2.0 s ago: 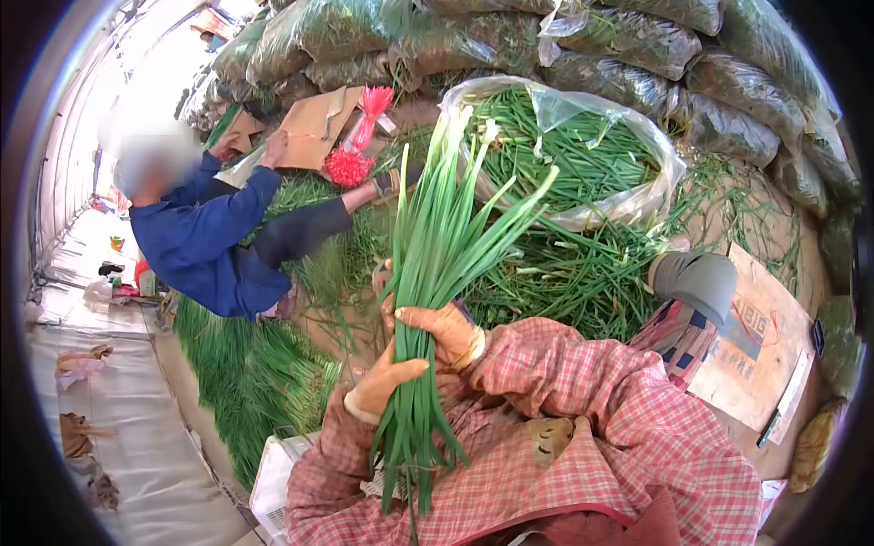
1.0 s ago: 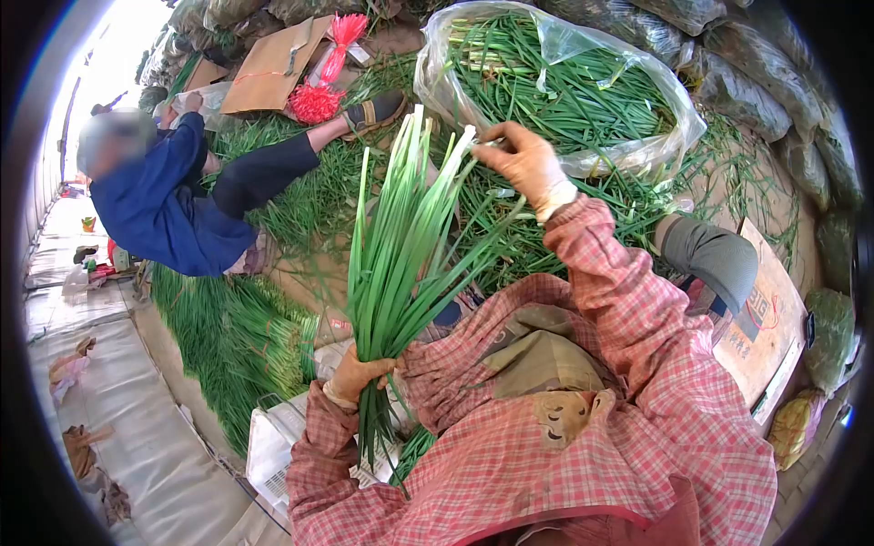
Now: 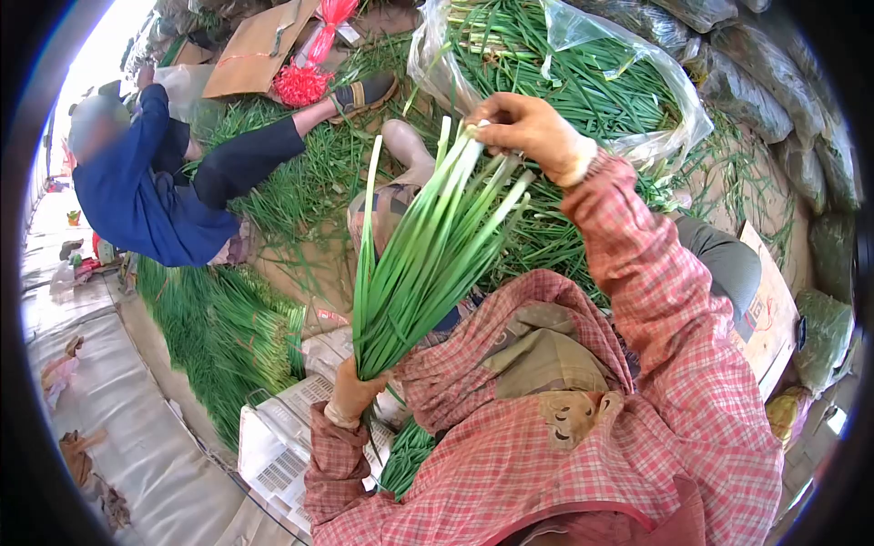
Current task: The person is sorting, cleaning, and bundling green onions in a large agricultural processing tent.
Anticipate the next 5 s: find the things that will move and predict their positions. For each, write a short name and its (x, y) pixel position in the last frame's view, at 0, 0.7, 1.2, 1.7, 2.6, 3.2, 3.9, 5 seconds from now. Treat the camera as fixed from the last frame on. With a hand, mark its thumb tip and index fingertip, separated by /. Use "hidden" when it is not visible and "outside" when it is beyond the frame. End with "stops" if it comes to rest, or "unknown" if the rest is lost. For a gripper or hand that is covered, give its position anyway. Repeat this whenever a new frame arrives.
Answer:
bunch of cleaned green onions: (403, 293) (368, 277) (371, 272) (378, 280) (376, 312) (375, 299) (383, 298) (391, 300)
left hand: (392, 372)/(387, 355) (378, 270)/(392, 285) (378, 263)/(391, 275) (380, 265)/(389, 268) (384, 386)/(404, 360) (388, 384)/(399, 359) (397, 381)/(410, 355) (405, 381)/(414, 354)
right hand: (480, 135)/(476, 126) (458, 338)/(441, 315) (456, 360)/(456, 347) (448, 382)/(452, 377) (545, 207)/(541, 200) (503, 207)/(502, 198) (508, 271)/(500, 211) (588, 161)/(587, 136)

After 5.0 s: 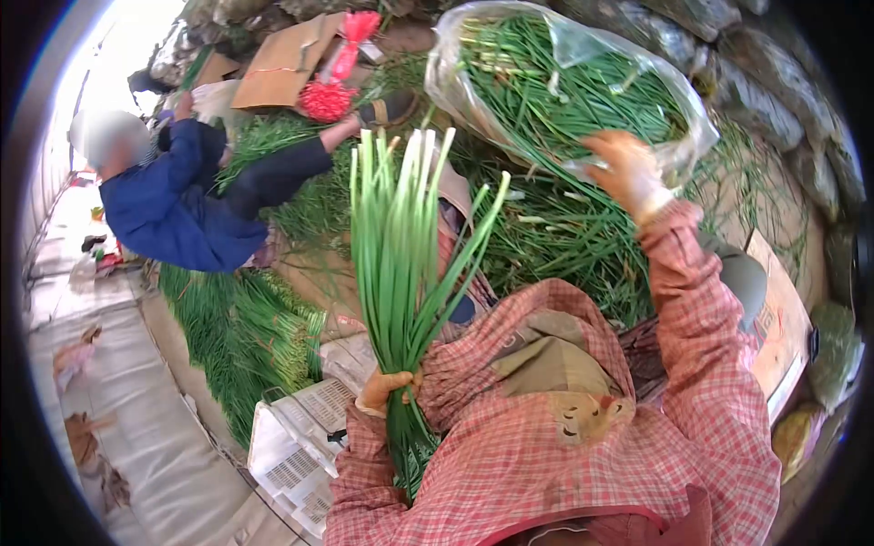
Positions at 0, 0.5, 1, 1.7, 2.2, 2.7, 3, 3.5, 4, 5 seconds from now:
bunch of cleaned green onions: (400, 300) (393, 300) (404, 288) (437, 282) (437, 299) (419, 294) (423, 298) stops
left hand: (409, 378)/(421, 354) (406, 376)/(410, 356) (408, 369)/(408, 352) (409, 368)/(404, 344) (426, 376)/(417, 350) (427, 378)/(424, 366) stops
right hand: (588, 169)/(587, 145) (588, 183)/(586, 178) (441, 126)/(443, 109) (608, 121)/(614, 140) (454, 225)/(461, 213) (518, 283)/(539, 265) (489, 260)/(494, 245) (483, 160)/(478, 155) (637, 195)/(647, 200) (504, 160)/(501, 166)

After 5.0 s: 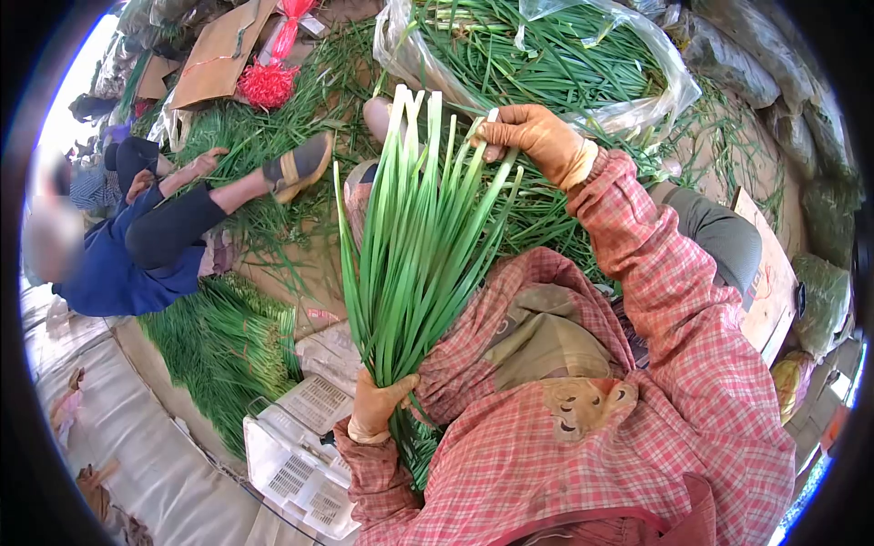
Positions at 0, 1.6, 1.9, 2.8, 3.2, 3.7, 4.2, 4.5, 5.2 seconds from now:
bunch of cleaned green onions: (403, 287) (398, 292) (397, 297) (412, 297) (458, 179) (680, 202) (676, 292) (650, 313) (517, 124)
left hand: (416, 378)/(409, 361) (398, 376)/(391, 355) (398, 377)/(393, 356) (377, 364)/(369, 336) (433, 186)/(457, 134) (623, 309)/(664, 255) (613, 162)/(609, 98) (668, 206)/(656, 150) (188, 142)/(210, 108)
right hand: (482, 128)/(477, 136) (677, 54)/(669, 41) (781, 135)/(780, 124) (688, 154)/(695, 138) (592, 245)/(453, 282) (700, 140)/(657, 124) (656, 333)/(670, 237) (710, 285)/(688, 187) (840, 159)/(798, 124)

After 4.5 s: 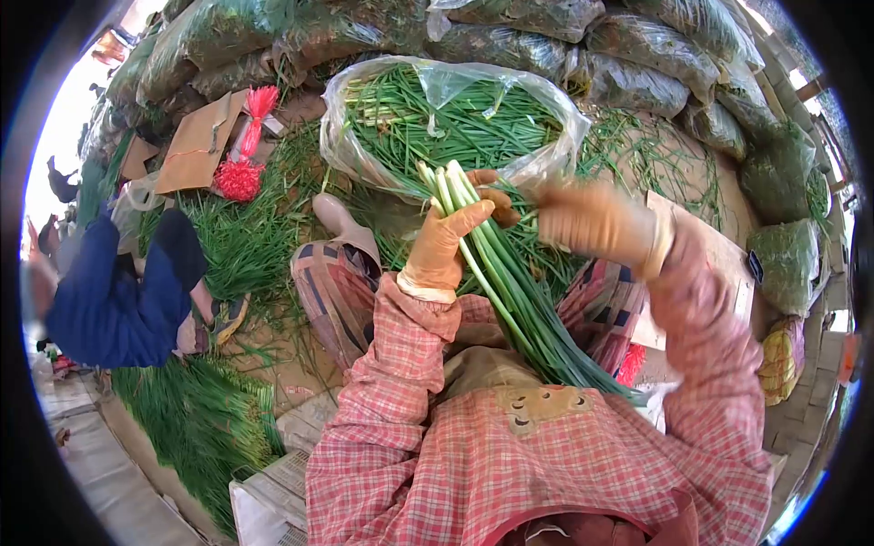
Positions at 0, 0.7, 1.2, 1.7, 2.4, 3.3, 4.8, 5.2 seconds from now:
bunch of cleaned green onions: (516, 293) (401, 189) (300, 142) (190, 287) (270, 211) (261, 232) (802, 335) (719, 296)
single green onion stalk: hidden hidden hidden (403, 222) (313, 238) hidden hidden hidden
left hand: (489, 207)/(490, 175) (197, 207)/(211, 188) (151, 290)/(161, 285) (143, 258)/(143, 258) (253, 194)/(257, 193) (241, 202)/(241, 209) (733, 230)/(740, 216) (673, 274)/(677, 267)
right hand: (539, 247)/(518, 191) (674, 94)/(625, 97) (543, 246)/(519, 245) (386, 211)/(384, 210) (317, 220)/(313, 212) (401, 291)/(383, 292) (769, 338)/(785, 299) (696, 296)/(713, 268)

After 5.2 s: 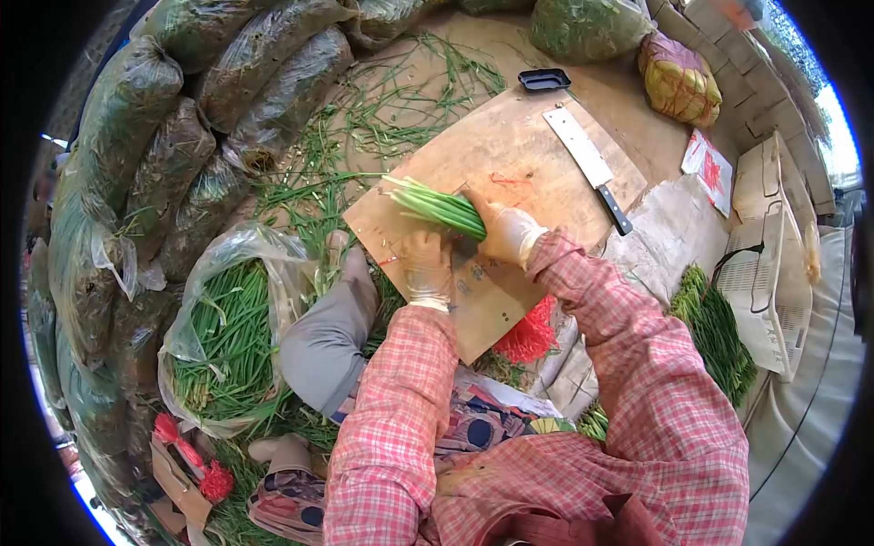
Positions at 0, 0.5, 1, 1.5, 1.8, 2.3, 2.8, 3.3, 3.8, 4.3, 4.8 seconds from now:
bunch of cleaned green onions: (498, 229) (539, 201) (539, 196) (531, 222) (492, 170) stops
open clear plastic bag of green onions: (235, 332) (235, 332) (235, 332) (235, 332) (235, 332) (234, 340) (266, 343) (241, 348) (235, 361) (237, 352) (239, 352)
red tying string: (393, 258) (453, 212) (441, 174) (362, 223) hidden hidden hidden hidden hidden hidden hidden
left hand: (447, 246)/(441, 238) (453, 228)/(442, 224) (466, 121)/(458, 103) (402, 136)/(392, 118) (225, 311)/(234, 309) (170, 392)/(171, 389) (188, 385)/(192, 378) (169, 399)/(177, 391) (165, 399)/(174, 390) (173, 408)/(174, 400) (178, 423)/(181, 416)
right hand: (487, 243)/(474, 189) (508, 197)/(532, 160) (510, 204)/(534, 157) (510, 195)/(523, 141) (269, 270)/(258, 265) (164, 298)/(172, 287) (190, 277)/(198, 282) (168, 366)/(171, 351) (172, 392)/(174, 376) (180, 397)/(168, 380) (193, 396)/(184, 382)

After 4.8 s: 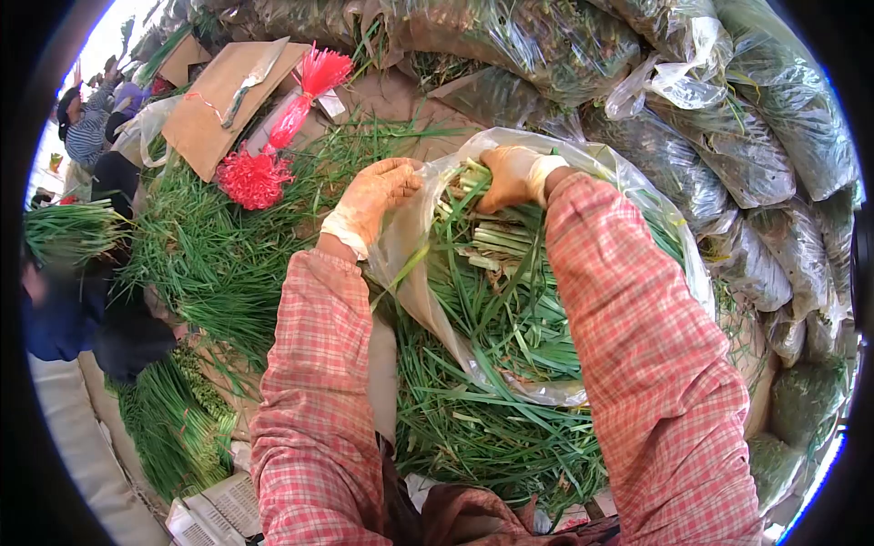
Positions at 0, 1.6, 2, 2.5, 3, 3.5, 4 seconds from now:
bunch of untrimmed green onions: (526, 212) (660, 227) (641, 251) (657, 280) (667, 395) (578, 480) outside
open clear plastic bag of green onions: (533, 266) (569, 264) stops
left hand: (409, 167)/(418, 166) (623, 188)/(641, 191) (603, 202)/(615, 200) (550, 184)/(591, 162) (535, 188)/(559, 151) (519, 495)/(556, 488) outside/(571, 545)
right hand: (483, 213)/(488, 170) (667, 251)/(700, 152) (622, 264)/(637, 204) (614, 299)/(625, 265) (615, 519)/(621, 507) outside outside

